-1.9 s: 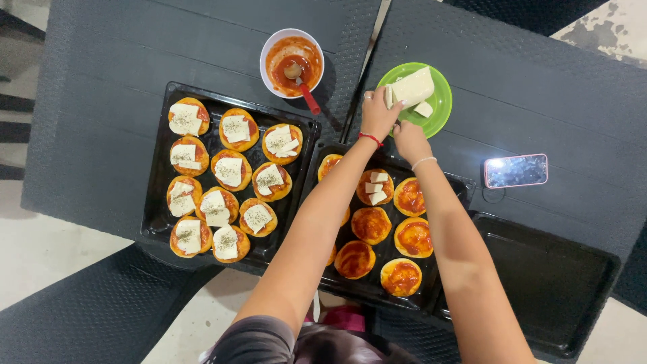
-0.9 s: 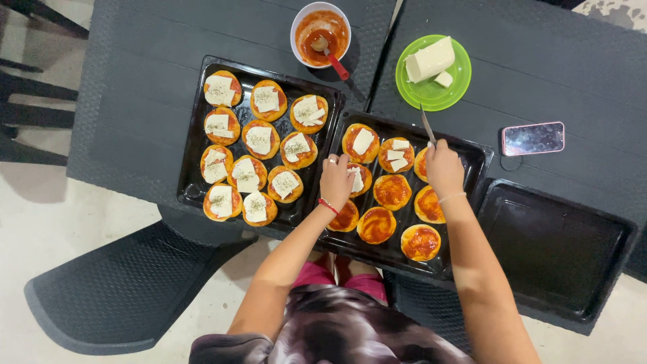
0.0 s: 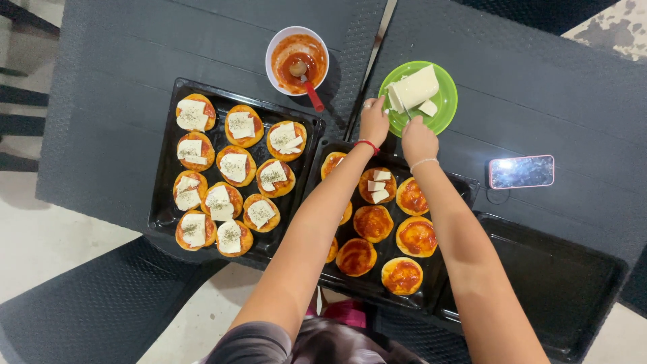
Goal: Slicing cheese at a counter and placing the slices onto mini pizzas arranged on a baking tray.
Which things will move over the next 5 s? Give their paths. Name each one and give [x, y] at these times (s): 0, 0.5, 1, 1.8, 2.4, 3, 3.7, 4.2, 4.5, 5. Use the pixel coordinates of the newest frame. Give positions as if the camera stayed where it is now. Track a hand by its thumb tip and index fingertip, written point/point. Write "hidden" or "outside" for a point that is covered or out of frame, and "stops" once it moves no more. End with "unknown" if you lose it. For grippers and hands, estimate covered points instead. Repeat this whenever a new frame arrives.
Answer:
kitchen knife: [406, 111] [395, 119] [452, 178] [425, 137] [411, 108] [400, 126] [434, 223] [407, 114] stops
white cheese slice: [394, 99] [384, 93] [387, 122] [412, 203] stops
white cheese slice: hidden hidden hidden hidden [402, 99] [394, 103] [380, 230] [373, 232] stops
left hand: [385, 113]/[384, 97] [403, 100]/[382, 101] [381, 122]/[384, 115] [402, 170]/[402, 167] [388, 117]/[391, 105] [406, 113]/[390, 108] [383, 226]/[387, 225] [374, 215]/[376, 205] [372, 187]/[374, 177] [387, 126]/[390, 114]
right hand: [408, 124]/[413, 130] [395, 127]/[399, 135] [444, 202]/[442, 213] [426, 160]/[431, 166] [412, 123]/[415, 129] [401, 137]/[406, 143] [426, 242]/[426, 247] [412, 135]/[415, 142] [409, 132]/[413, 138] [406, 127]/[410, 133]

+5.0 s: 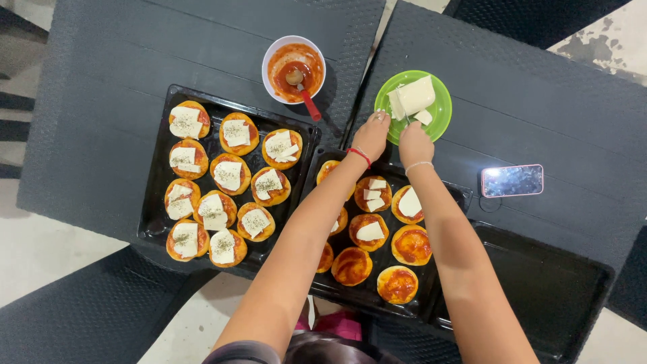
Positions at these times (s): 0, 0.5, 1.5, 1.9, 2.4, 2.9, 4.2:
kitchen knife: [405, 115] [399, 132] [425, 249] [421, 188] [411, 120] [408, 127] [469, 282]
white cheese slice: [395, 104] [389, 109] [327, 265] [329, 263] [325, 274] stops
white cheese slice: hidden hidden hidden hidden hidden [400, 113] [375, 260]
left hand: [387, 128]/[390, 116] [400, 121]/[385, 105] [325, 265]/[329, 256] [326, 259]/[325, 249] [374, 178]/[375, 168] [392, 151]/[389, 136] [369, 256]/[381, 244]
right hand: [407, 129]/[410, 136] [400, 139]/[402, 151] [424, 268]/[419, 275] [418, 208]/[422, 215] [414, 138]/[416, 145] [407, 140]/[410, 146] [459, 302]/[449, 309]

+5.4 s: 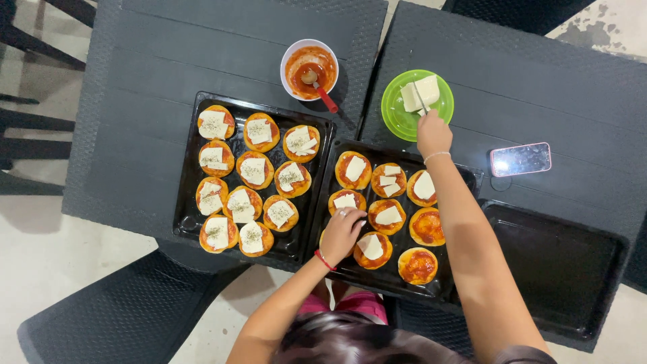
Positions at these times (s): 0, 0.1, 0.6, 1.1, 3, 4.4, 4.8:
kitchen knife: [421, 100] [418, 98] [412, 109] [409, 133] hidden hidden hidden
left hand: [362, 222]/[366, 216] [372, 201]/[375, 195] [395, 136]/[395, 118] [412, 112]/[395, 108] unknown
right hand: [425, 116]/[427, 125] [422, 115]/[425, 124] [417, 123]/[419, 130] [410, 143]/[416, 148] outside unknown

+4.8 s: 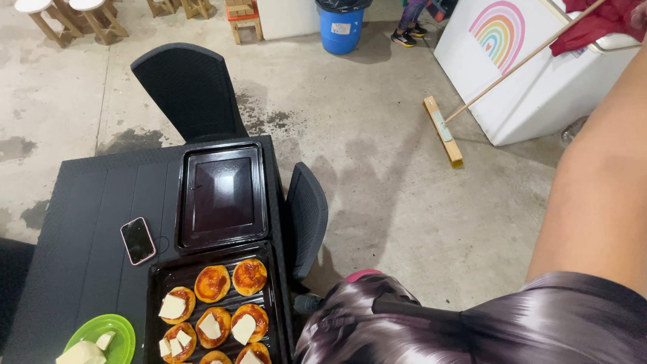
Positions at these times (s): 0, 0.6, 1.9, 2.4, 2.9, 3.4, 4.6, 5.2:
kitchen knife: hidden hidden [117, 323] [91, 349] [120, 342] [111, 356] [217, 269] [178, 274]
white cheese slice: hidden outside [217, 284] stops
white cheese slice: hidden hidden hidden [89, 363] [89, 363] outside [235, 282] [229, 274]

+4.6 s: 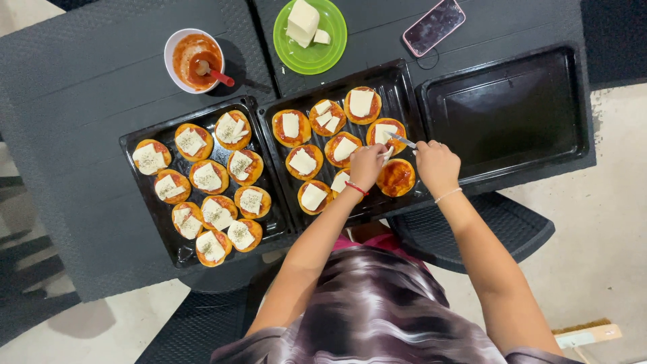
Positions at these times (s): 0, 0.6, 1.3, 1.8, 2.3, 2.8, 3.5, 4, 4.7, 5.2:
kitchen knife: [404, 141] [400, 99] [298, 30] [307, 49] [309, 36] [393, 95] [479, 214] [455, 183] [323, 23] [313, 12]
white cheese slice: [386, 154] [394, 144] stops
white cheese slice: hidden hidden [290, 31] [290, 31] [298, 31] [298, 70] [406, 169] [396, 171] stops
left hand: [385, 158]/[387, 153] [378, 136]/[372, 127] [295, 65]/[278, 56] [302, 62]/[289, 55] [293, 40]/[293, 27] [298, 75]/[291, 67] [405, 173]/[403, 167] [386, 174]/[381, 164] [337, 64]/[323, 48] [312, 53]/[300, 39]
right hand: [417, 150]/[420, 147] [411, 118]/[410, 114] [316, 44]/[324, 48] [313, 55]/[322, 67] [323, 42]/[329, 39] [399, 109]/[403, 106] [477, 230]/[475, 226] [468, 203]/[464, 197] [341, 36]/[350, 39] [328, 23]/[339, 26]

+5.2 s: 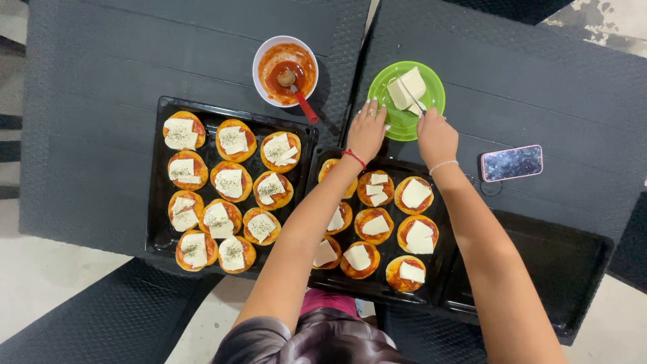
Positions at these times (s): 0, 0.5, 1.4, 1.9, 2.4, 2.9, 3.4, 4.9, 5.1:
kitchen knife: [412, 97] [402, 97] [400, 118] [450, 180] [463, 313] [446, 321] [422, 295] [404, 122] [402, 136]
white cheese slice: [398, 95] [398, 95] [388, 107] [386, 157] [394, 285] [399, 286] [394, 286] stops
left hand: [387, 127]/[382, 108] [384, 124]/[369, 89] [382, 107]/[373, 96] [389, 167]/[384, 145] [395, 292]/[395, 281] [397, 285]/[397, 279] [352, 268]/[353, 255] [388, 126]/[384, 104] [405, 126]/[392, 111]
right hand: [421, 116]/[429, 123] [411, 116]/[416, 123] [406, 130]/[412, 136] [447, 202]/[435, 207] [461, 331]/[454, 328] [449, 342]/[446, 335] [425, 316]/[423, 308] [405, 131]/[410, 140] [402, 146]/[409, 152]

